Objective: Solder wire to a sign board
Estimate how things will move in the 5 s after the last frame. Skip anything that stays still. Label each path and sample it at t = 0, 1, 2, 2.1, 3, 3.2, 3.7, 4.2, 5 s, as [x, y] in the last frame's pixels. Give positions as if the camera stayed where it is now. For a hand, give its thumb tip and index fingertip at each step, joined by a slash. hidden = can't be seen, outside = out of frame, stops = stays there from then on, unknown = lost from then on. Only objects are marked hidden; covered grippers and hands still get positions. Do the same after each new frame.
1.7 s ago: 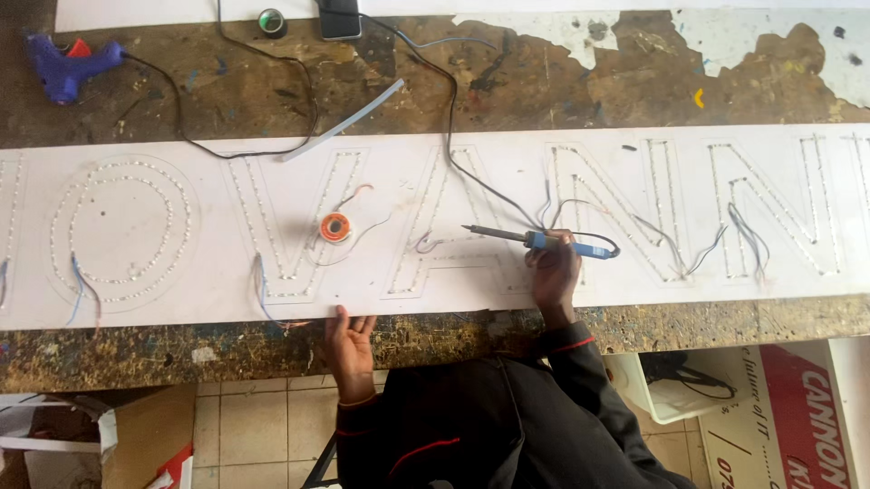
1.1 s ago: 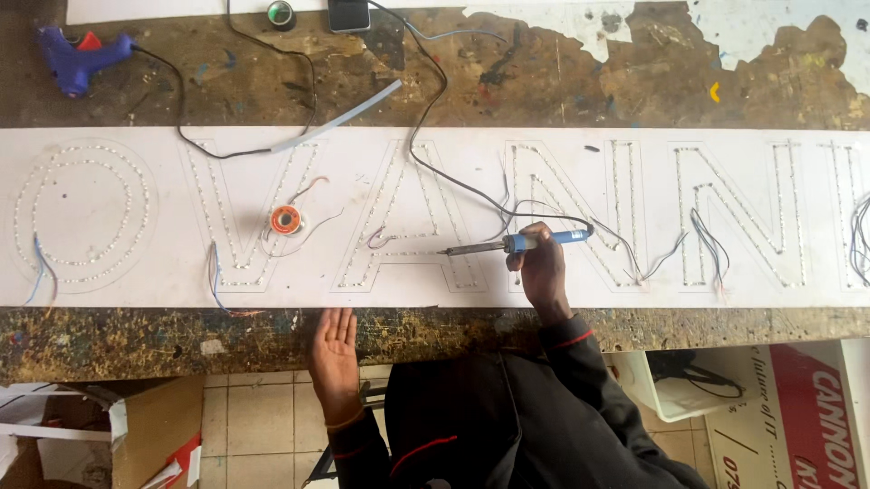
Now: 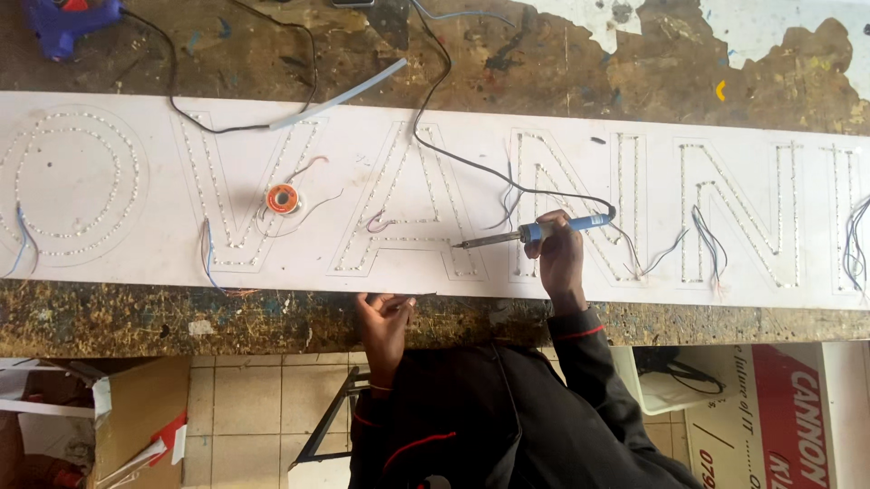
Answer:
blue soldering iron: [533, 232] [534, 223] [541, 220] [540, 225] [554, 222] [546, 216] [551, 222] [547, 220] [550, 212]
long white lettered sign board: [415, 202] [410, 202] [399, 204] [384, 205] [301, 210] [296, 210] [296, 210] [281, 205] [280, 179]
short blue and brown lead wire: [411, 296] [303, 248] stops
left hand: [412, 301]/[370, 288] [382, 311]/[394, 299] [396, 292]/[388, 284] [374, 294]/[366, 285] [287, 307]/[292, 305] [334, 315]/[343, 312] [394, 305]/[398, 294] [391, 294]/[378, 274] [328, 274]/[318, 260]
right hand: [561, 217]/[538, 218] [565, 206]/[540, 207] [571, 206]/[547, 206] [571, 208]/[546, 211] [590, 206]/[562, 207] [585, 200]/[556, 202] [589, 205]/[561, 205] [581, 205]/[557, 207] [581, 206]/[560, 200]

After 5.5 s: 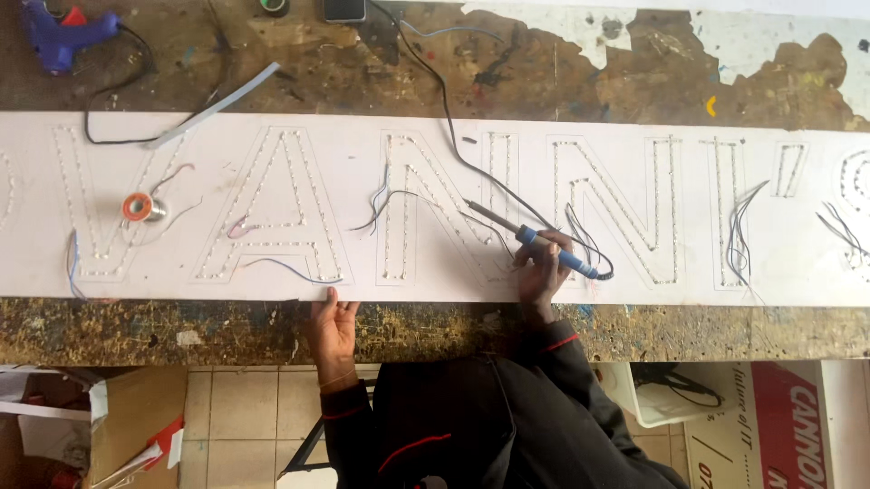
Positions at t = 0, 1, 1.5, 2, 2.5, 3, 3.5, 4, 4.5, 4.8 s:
blue soldering iron: [533, 239] [533, 251] [530, 252] [533, 260] [507, 236] [445, 208] [409, 191] [399, 199] [401, 201] [396, 209]
long white lettered sign board: [279, 206] [239, 214] [239, 214] [211, 207] [189, 184] [191, 211] stops
left hand: [331, 292]/[323, 282] [331, 312]/[328, 310] [419, 300]/[431, 295] [385, 298]/[396, 293] [382, 287]/[393, 302] [370, 283]/[383, 300] [379, 308]/[370, 327] [369, 306]/[373, 323] [294, 203]/[282, 191] [295, 203]/[285, 195]
right hand: [557, 243]/[544, 230] [562, 255]/[548, 244] [560, 254]/[546, 246] [562, 262]/[547, 254] [537, 232]/[517, 228] [467, 200]/[456, 202] [428, 181]/[418, 191] [415, 189]/[406, 197] [417, 192]/[410, 195] [414, 199]/[412, 202]

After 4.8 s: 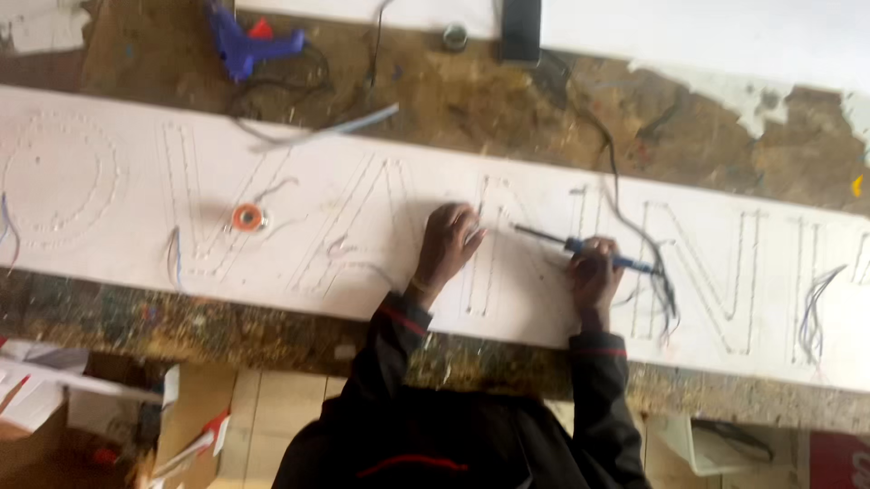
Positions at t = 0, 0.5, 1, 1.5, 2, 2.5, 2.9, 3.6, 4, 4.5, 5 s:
blue soldering iron: [578, 246] [602, 240] [600, 239] [599, 240] [596, 239] stops
left hand: [485, 230]/[477, 221] [439, 272]/[435, 254] [417, 296]/[418, 291] [411, 288]/[416, 282] [409, 288]/[415, 283] [409, 286]/[414, 281] [408, 288]/[413, 284] [409, 287]/[414, 282] [408, 286]/[413, 282] [420, 293]/[417, 288] [419, 292]/[416, 288]
right hand: [604, 240]/[596, 241] [627, 234]/[614, 234] [622, 232]/[612, 231] [623, 232]/[610, 229] [620, 232]/[609, 229] [620, 233]/[608, 230] [617, 232]/[605, 230] [621, 234]/[611, 233] [617, 231]/[606, 231] [621, 235]/[609, 231] [611, 233]/[601, 234]

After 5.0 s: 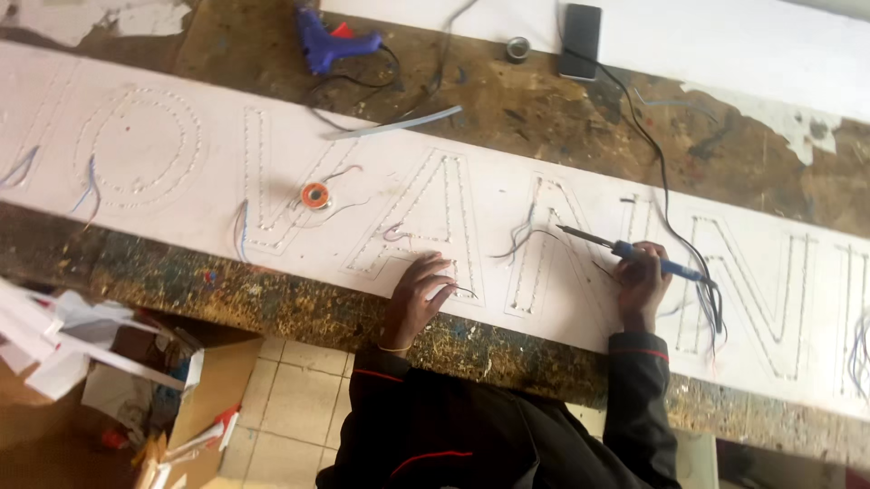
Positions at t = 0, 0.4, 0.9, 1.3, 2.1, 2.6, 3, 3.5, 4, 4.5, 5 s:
blue soldering iron: [628, 251] [628, 253] [628, 251] [627, 253] [629, 255] [628, 254] [628, 255] [628, 254] [616, 251] [543, 239] [543, 240]
orange solder wire spool: [315, 196] [315, 196] [315, 196] [315, 196] [361, 211] [380, 200] stops
short blue and brown lead wire: [461, 288] [461, 288] [458, 268] [450, 272] [433, 246] stops
left hand: [456, 286]/[453, 282] [455, 285]/[452, 279] [453, 276]/[445, 282] [437, 264]/[456, 254] [369, 213]/[367, 196] [384, 250]/[398, 241] [378, 260]/[387, 256] [308, 251]/[304, 244] [456, 250]/[464, 243] [445, 268]/[455, 258] [458, 277]/[458, 272]
right hand: [648, 243]/[637, 244] [651, 247]/[639, 245] [652, 245]/[638, 243] [652, 248]/[639, 246] [651, 250]/[636, 247] [651, 248]/[635, 246] [651, 250]/[636, 247] [652, 249]/[639, 246] [643, 248]/[631, 246] [561, 223]/[545, 232] [559, 225]/[541, 232]

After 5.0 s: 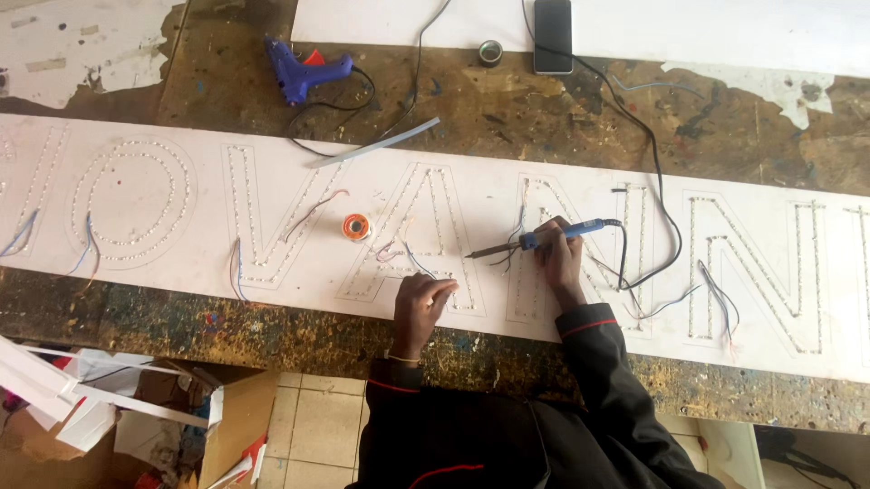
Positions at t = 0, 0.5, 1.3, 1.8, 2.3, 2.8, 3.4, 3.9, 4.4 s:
left hand: [454, 288]/[454, 283] [446, 278]/[448, 265] [446, 280]/[457, 271] [444, 284]/[455, 279] [454, 293]/[462, 293] stops

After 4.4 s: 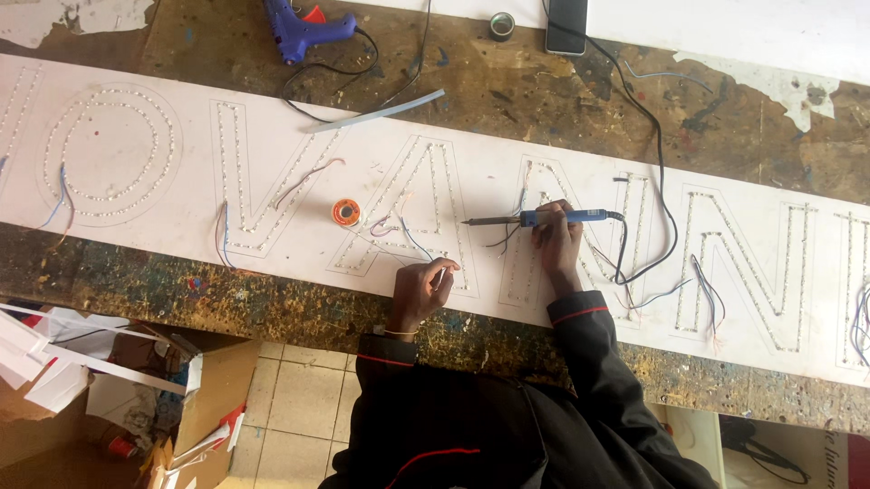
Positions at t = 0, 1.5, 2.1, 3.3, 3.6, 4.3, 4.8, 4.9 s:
left hand: [449, 271]/[456, 273] [446, 278]/[441, 286] [427, 279]/[424, 288] [433, 269]/[439, 275] [433, 268]/[439, 274] [435, 270]/[441, 275] [436, 270]/[440, 275] [434, 270]/[434, 278]

